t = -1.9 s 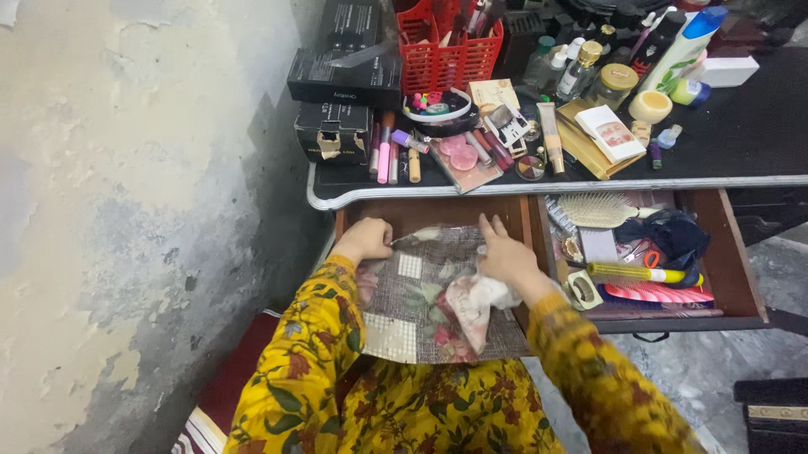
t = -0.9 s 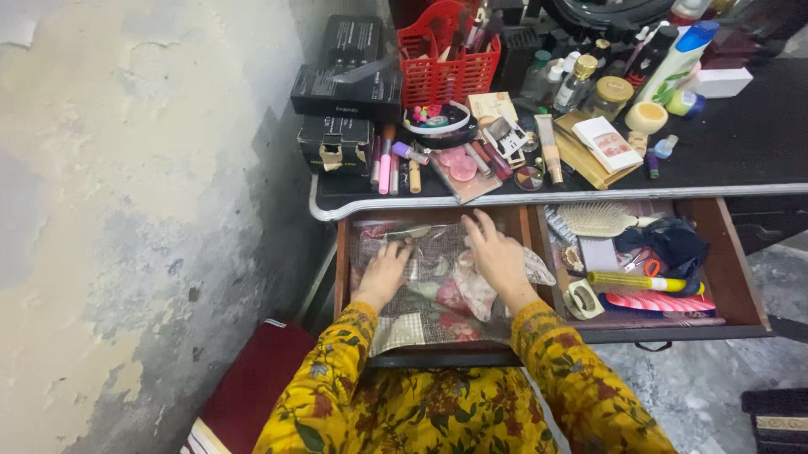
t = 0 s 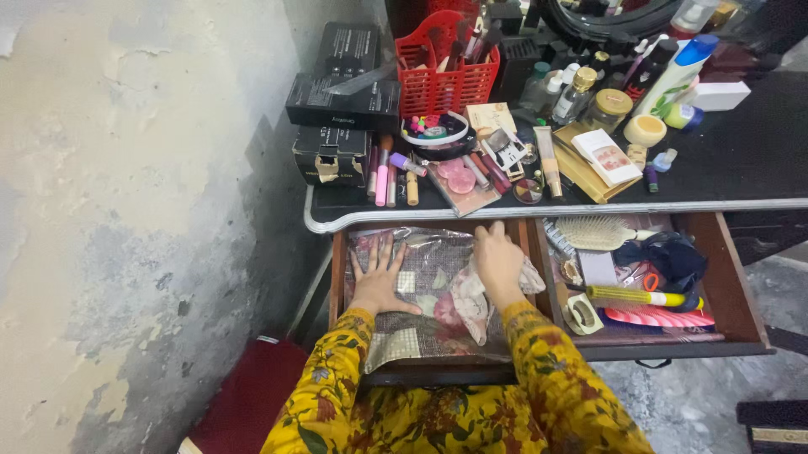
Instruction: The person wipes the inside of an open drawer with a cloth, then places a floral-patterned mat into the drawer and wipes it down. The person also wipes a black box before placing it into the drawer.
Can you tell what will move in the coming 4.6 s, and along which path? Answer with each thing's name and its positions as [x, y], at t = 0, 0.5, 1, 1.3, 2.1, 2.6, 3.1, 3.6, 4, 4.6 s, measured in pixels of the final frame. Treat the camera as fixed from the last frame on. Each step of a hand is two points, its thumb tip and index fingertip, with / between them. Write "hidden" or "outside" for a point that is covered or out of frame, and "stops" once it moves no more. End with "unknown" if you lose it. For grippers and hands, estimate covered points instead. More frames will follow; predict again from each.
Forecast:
floral-patterned mat: [429, 294] [427, 289] [427, 289] [427, 289] [427, 289] [432, 296] [439, 273] [457, 261] [454, 329] [433, 322]
white knitted cloth: [477, 294] [463, 300] [470, 291] [426, 272] [491, 299] outside outside stops
left hand: [417, 320]/[401, 243] [414, 304]/[397, 242] [426, 325]/[405, 268] [423, 339]/[401, 285] [428, 338]/[394, 273] [428, 369]/[427, 347] [419, 282]/[414, 276] [392, 246]/[391, 236] [316, 302]/[338, 264] [383, 332]/[374, 327]
right hand: [478, 243]/[481, 239] [464, 272]/[469, 265] [458, 322]/[443, 283] [397, 308]/[385, 278] [491, 314]/[481, 296] [519, 431]/[494, 409] [511, 320]/[530, 284] [563, 285]/[572, 269] [466, 447]/[454, 424] [483, 314]/[502, 293]

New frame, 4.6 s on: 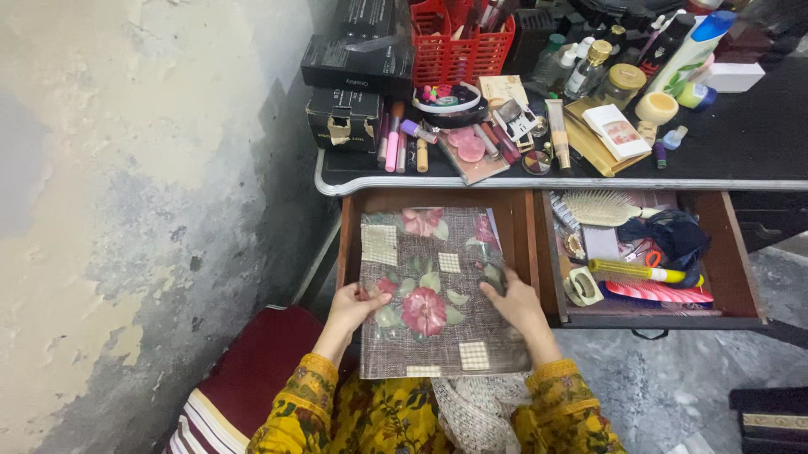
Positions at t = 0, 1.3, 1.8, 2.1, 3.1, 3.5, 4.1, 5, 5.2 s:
floral-patterned mat: [437, 290] [484, 307] [512, 287] [548, 281] [453, 285] [443, 278] [448, 302] [484, 284] [460, 172]
left hand: [387, 297]/[379, 293] [396, 308]/[390, 313] [404, 256]/[383, 233] [415, 284]/[425, 268] [359, 337]/[353, 352] [352, 336]/[355, 347] [355, 363]/[362, 368] [341, 381]/[341, 360] [354, 256]/[357, 255]
right hand: [485, 285]/[505, 266] [565, 295]/[578, 269] [567, 244]/[563, 237] [626, 216]/[617, 204] [618, 254]/[627, 243] [546, 341]/[540, 323] [558, 387]/[547, 388] [657, 373]/[676, 385] [577, 254]/[581, 234]

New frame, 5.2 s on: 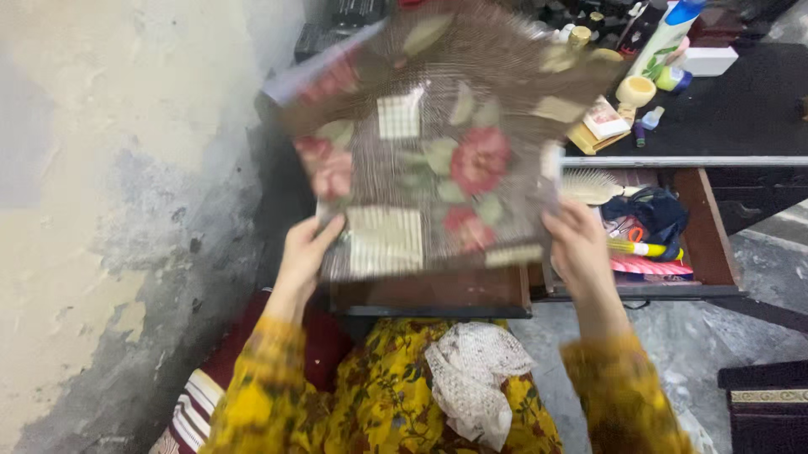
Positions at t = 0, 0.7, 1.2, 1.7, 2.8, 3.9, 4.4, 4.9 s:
floral-patterned mat: [439, 145] [418, 144] [433, 211] [398, 218] [424, 250] [424, 246] [428, 257] [438, 253]
left hand: [340, 225]/[344, 224] [347, 185]/[337, 180] [371, 267]/[368, 260] [445, 302]/[443, 302] [357, 263]/[353, 256] [405, 272]/[394, 241] [382, 216]/[364, 205] [413, 219]/[409, 204]
right hand: [549, 220]/[552, 201] [488, 191]/[489, 183] [504, 243]/[518, 209] [462, 173]/[481, 118] [478, 238]/[495, 207] [481, 223]/[484, 193] [468, 208]/[489, 197] [494, 203]/[503, 194]

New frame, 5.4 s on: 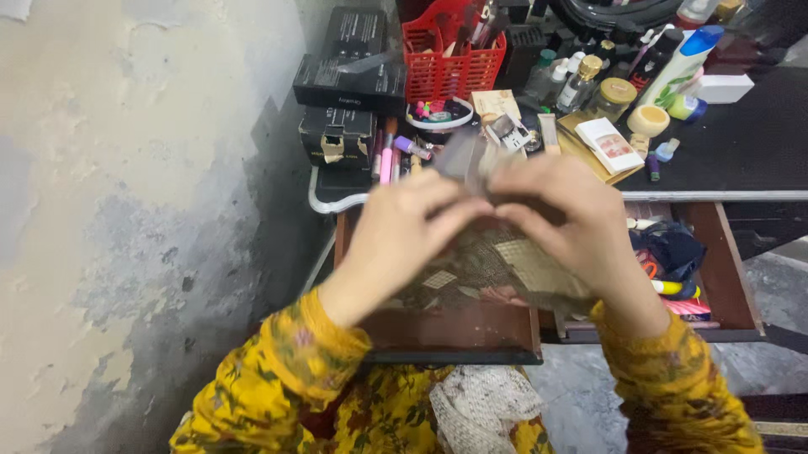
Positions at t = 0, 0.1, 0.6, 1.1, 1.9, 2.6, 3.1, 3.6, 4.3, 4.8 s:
floral-patterned mat: [480, 246] [462, 230] [434, 225] [429, 246] [435, 308] [437, 275] [434, 268] [430, 269] stops
white knitted cloth: [485, 407] [485, 407] [485, 407] [485, 407] [485, 407] [485, 407] [485, 407] [485, 407] [483, 401] [467, 285]
left hand: [482, 212]/[473, 201] [442, 178]/[434, 172] [334, 161]/[344, 160] [323, 192]/[314, 183] [360, 262]/[328, 239] [373, 263]/[368, 259] [373, 266]/[365, 224] [414, 286]/[394, 217] [414, 301]/[380, 234] [408, 311]/[380, 240]
right hand: [497, 210]/[499, 178] [539, 206]/[582, 142] [586, 206]/[630, 161] [603, 212]/[607, 192] [507, 271]/[533, 252] [491, 259]/[496, 246] [469, 262]/[474, 234] [427, 254]/[430, 221] [471, 409]/[473, 393] [472, 282]/[488, 245]

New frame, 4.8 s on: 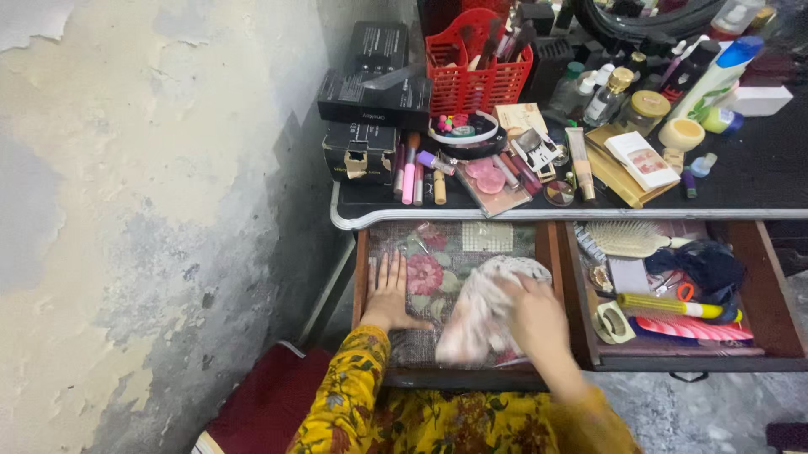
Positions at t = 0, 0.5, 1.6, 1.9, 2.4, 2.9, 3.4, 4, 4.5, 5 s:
white knitted cloth: [490, 305] [412, 267] [481, 276] [445, 286] [489, 290] [484, 293] [473, 282] [484, 285] [446, 271] [448, 273]
right hand: [498, 305]/[514, 266] [395, 268]/[387, 243] [481, 257]/[475, 236] [452, 278]/[430, 252] [503, 269]/[502, 258] [491, 271]/[477, 249] [483, 254]/[479, 240] [483, 263]/[471, 231] [423, 255]/[411, 227] [430, 264]/[416, 243]

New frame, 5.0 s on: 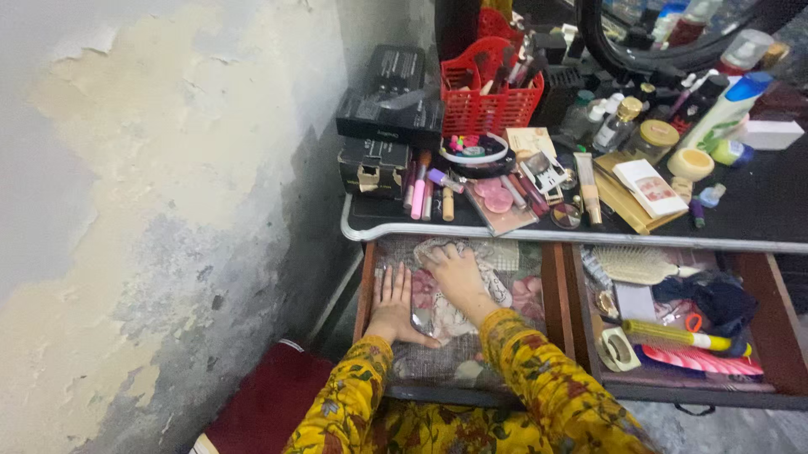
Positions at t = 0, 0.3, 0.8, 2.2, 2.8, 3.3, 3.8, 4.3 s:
white knitted cloth: [454, 288] [451, 290] [427, 309] [414, 342] [437, 362] [513, 365] [448, 321] [489, 288]
left hand: [433, 351]/[403, 270] [432, 350]/[401, 270] [424, 272]/[406, 260] [396, 304]/[400, 277] [397, 314]/[399, 278] [398, 313]/[405, 276] [384, 313]/[409, 275] [391, 308]/[407, 274]
right hand: [437, 278]/[424, 256] [432, 284]/[419, 269] [410, 292]/[407, 254] [424, 339]/[421, 345] [441, 369]/[422, 363] [510, 363]/[486, 346] [435, 338]/[431, 294] [450, 291]/[459, 261]

